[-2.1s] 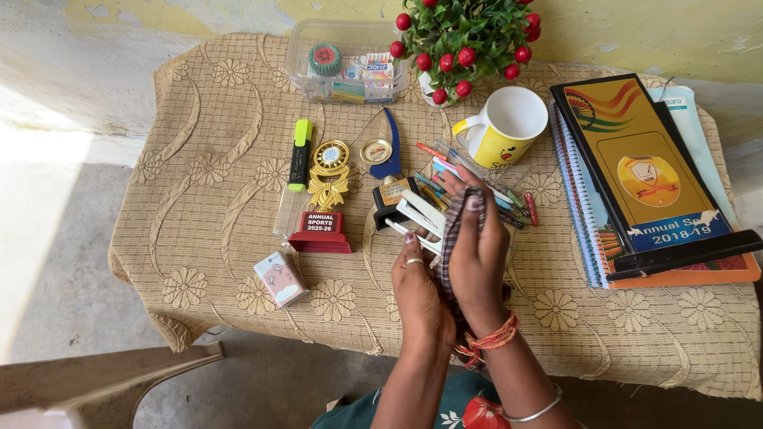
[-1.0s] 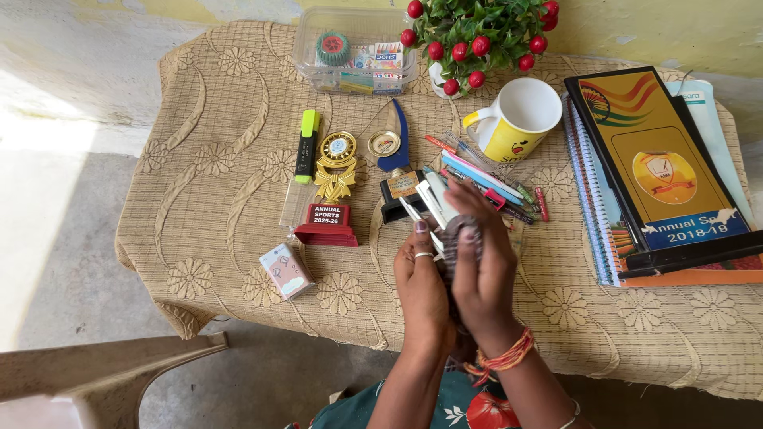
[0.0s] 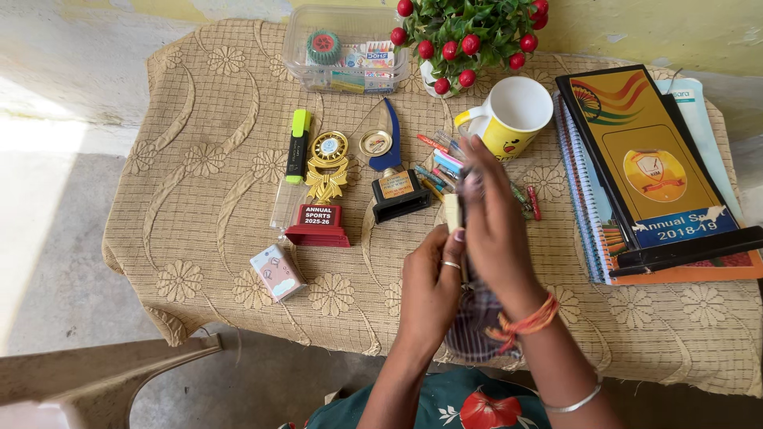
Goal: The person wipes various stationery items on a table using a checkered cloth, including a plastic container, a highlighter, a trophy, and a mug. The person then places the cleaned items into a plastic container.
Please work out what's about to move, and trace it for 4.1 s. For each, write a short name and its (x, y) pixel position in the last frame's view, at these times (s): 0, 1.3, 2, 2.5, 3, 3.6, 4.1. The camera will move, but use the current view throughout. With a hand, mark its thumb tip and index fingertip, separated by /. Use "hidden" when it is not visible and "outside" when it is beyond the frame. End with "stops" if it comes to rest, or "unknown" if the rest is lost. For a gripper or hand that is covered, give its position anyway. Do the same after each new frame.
white and metal stapler: (454, 217) (400, 198) (317, 58) (333, 57) (333, 59) (329, 57) (324, 59)
checkered cloth: (479, 312) (456, 275) stops
left hand: (458, 236)/(465, 253) (375, 225)/(397, 194) (341, 124)/(322, 84) (336, 129)/(308, 86) (330, 120)/(294, 72) (320, 99)/(291, 69) (300, 80)/(286, 69)
right hand: (472, 179)/(463, 144) (406, 230)/(420, 188) (335, 84)/(333, 45) (357, 77)/(352, 45) (376, 88)/(347, 47) (382, 81)/(342, 45) (382, 87)/(335, 50)

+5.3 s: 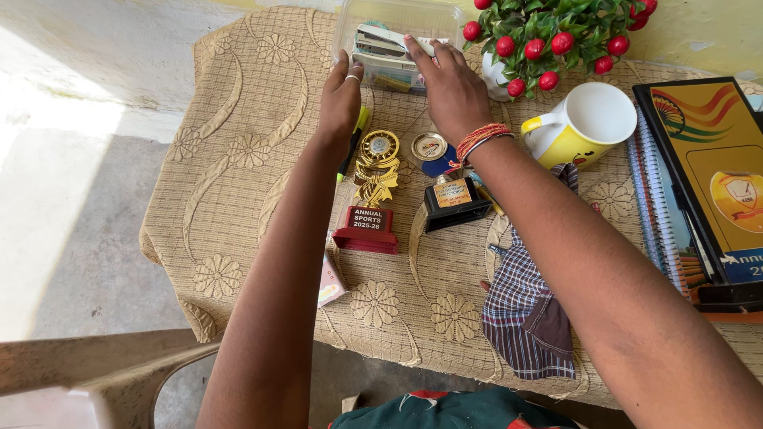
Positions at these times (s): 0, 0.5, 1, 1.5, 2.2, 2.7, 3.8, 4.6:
white and metal stapler: (389, 45) (391, 45) (388, 40) (393, 41) (403, 57) stops
checkered cloth: (529, 300) (529, 300) (529, 300) (529, 300) (529, 300) (523, 284) (649, 226) (630, 238)
left hand: (358, 66)/(344, 54) (368, 68)/(349, 53) (386, 83)/(355, 41) (380, 87)/(354, 51) (415, 142)/(375, 98) (476, 210)/(450, 166) (386, 207)/(359, 177) (445, 237)/(435, 205)
right hand: (426, 75)/(409, 35) (431, 76)/(413, 35) (437, 92)/(408, 54) (428, 75)/(420, 55) (457, 166)/(428, 129) (505, 307)/(495, 244) (759, 242)/(697, 199) (649, 251)/(646, 231)

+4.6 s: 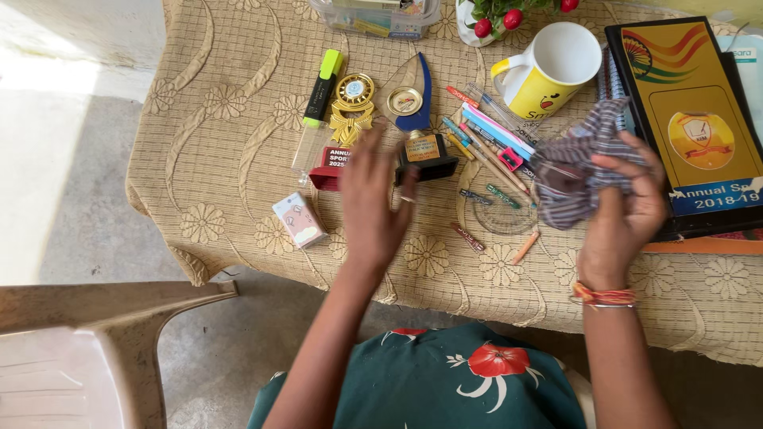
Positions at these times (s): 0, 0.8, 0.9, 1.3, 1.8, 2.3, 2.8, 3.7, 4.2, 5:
checkered cloth: (584, 167) (670, 152) (657, 148) (601, 101) (410, 133) (410, 133) (400, 125) (368, 170) (536, 205) (627, 170)
yellow smiley mug: (553, 70) (553, 70) (553, 70) (553, 70) (553, 70) (553, 70) (564, 65) (526, 200) (547, 240) (495, 223)
clear plastic protractor: (503, 216) (464, 181) (464, 180) (424, 185) hidden hidden hidden (397, 214) stops
left hand: (411, 172)/(400, 141) (467, 200)/(460, 171) (465, 196)/(458, 177) (424, 192)/(424, 185) (407, 203)/(400, 193) (419, 207)/(423, 198) (392, 190)/(401, 152) (326, 165)/(315, 151) (525, 190)/(523, 168) (478, 210)/(464, 194)
right hand: (603, 180)/(598, 159) (673, 169)/(663, 137) (658, 164)/(660, 130) (580, 139)/(650, 122) (466, 170)/(472, 138) (465, 187)/(464, 164) (548, 96)/(568, 81) (532, 234)/(549, 221) (528, 256)/(553, 186) (742, 124)/(709, 166)

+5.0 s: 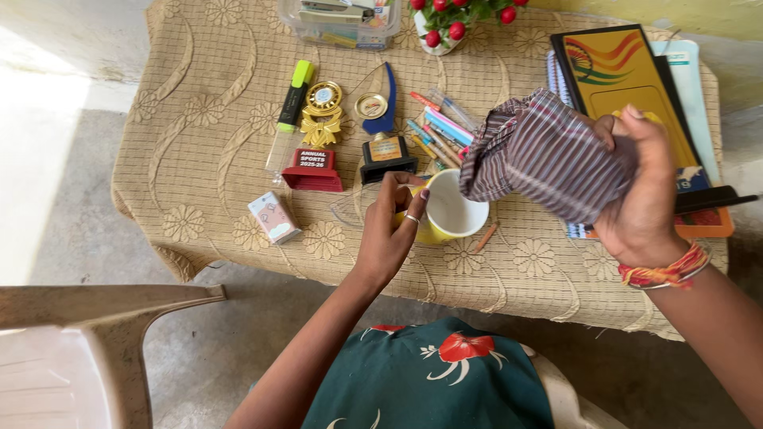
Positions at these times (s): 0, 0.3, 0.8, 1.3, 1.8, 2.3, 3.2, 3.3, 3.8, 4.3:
checkered cloth: (551, 155) (486, 202) (495, 282) (491, 281) (488, 280) (484, 278) (474, 201) (470, 200) (474, 215) (479, 230)
yellow smiley mug: (446, 209) (447, 202) (503, 241) (513, 252) (519, 264) (528, 248) (506, 174) (503, 176) (526, 187) (508, 107)
left hand: (429, 197)/(418, 184) (454, 197)/(458, 179) (518, 191)/(496, 201) (528, 188)/(507, 199) (529, 186)/(504, 197) (531, 173)/(513, 185) (458, 164)/(461, 174) (462, 163)/(461, 176) (520, 187)/(499, 198) (449, 140)/(451, 124)
right hand: (634, 110)/(614, 148) (492, 262)/(480, 237) (455, 240)/(467, 225) (486, 247)/(505, 232) (486, 240)/(490, 227) (453, 229)/(472, 208) (460, 241)/(476, 211) (453, 242)/(474, 215) (457, 250)/(471, 227) (453, 178)/(449, 166)

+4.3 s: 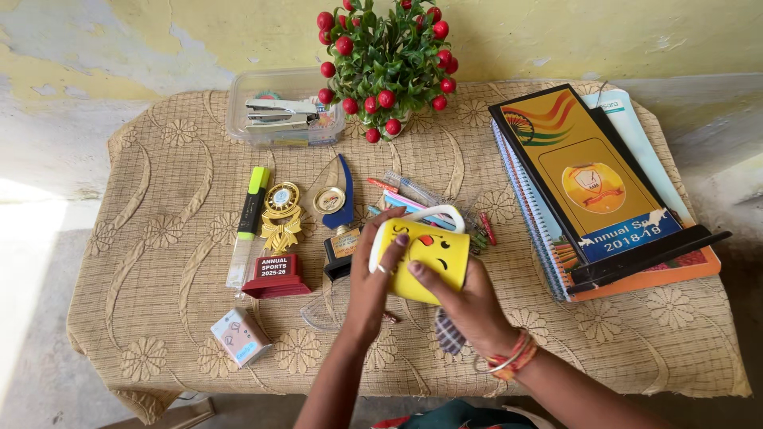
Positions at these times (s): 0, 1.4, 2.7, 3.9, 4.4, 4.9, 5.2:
checkered cloth: (449, 330) hidden (466, 273) (405, 208) (388, 226) (411, 266) (427, 243)
yellow smiley mug: (422, 256) (405, 252) (415, 242) (379, 203) (368, 210) (364, 214) (367, 221)
left hand: (400, 241)/(402, 219) (367, 212)/(387, 201) (392, 223)/(393, 202) (391, 203)/(387, 222) (371, 213)/(369, 221) (372, 209)/(372, 225) (382, 227)/(375, 240)
right hand: (413, 277)/(409, 260) (382, 301)/(386, 243) (443, 185)/(438, 218) (401, 241)/(399, 180) (373, 226)/(395, 179) (395, 192)/(384, 170) (411, 167)/(395, 161)

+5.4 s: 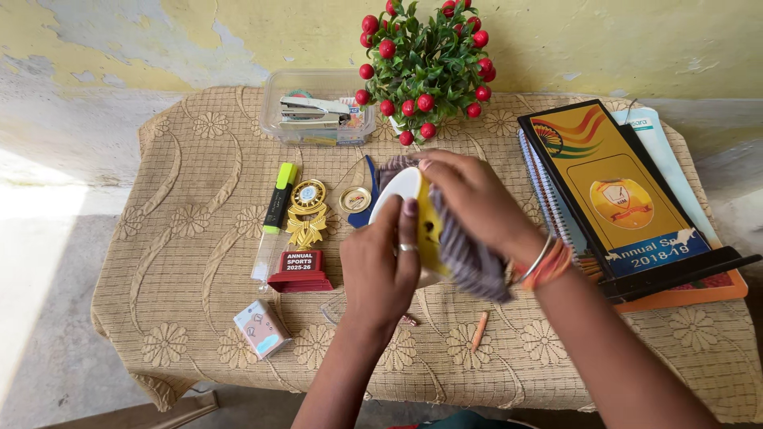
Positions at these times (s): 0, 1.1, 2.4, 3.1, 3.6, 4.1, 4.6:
checkered cloth: (467, 244) (522, 226) (496, 210) (479, 215) (461, 226) (466, 246) (498, 247)
yellow smiley mug: (415, 223) (453, 237) (440, 231) (427, 242) (423, 226) stops
left hand: (414, 211)/(408, 221) (435, 207)/(421, 234) (416, 194)/(434, 206) (397, 201)/(421, 216) (395, 196)/(418, 205) (385, 205)/(407, 215) (392, 211)/(413, 220)
right hand: (429, 168)/(416, 165) (458, 180)/(439, 191) (511, 129)/(501, 162) (488, 127)/(474, 170) (492, 191)/(479, 188) (491, 197)/(474, 189) (460, 221)/(480, 182)

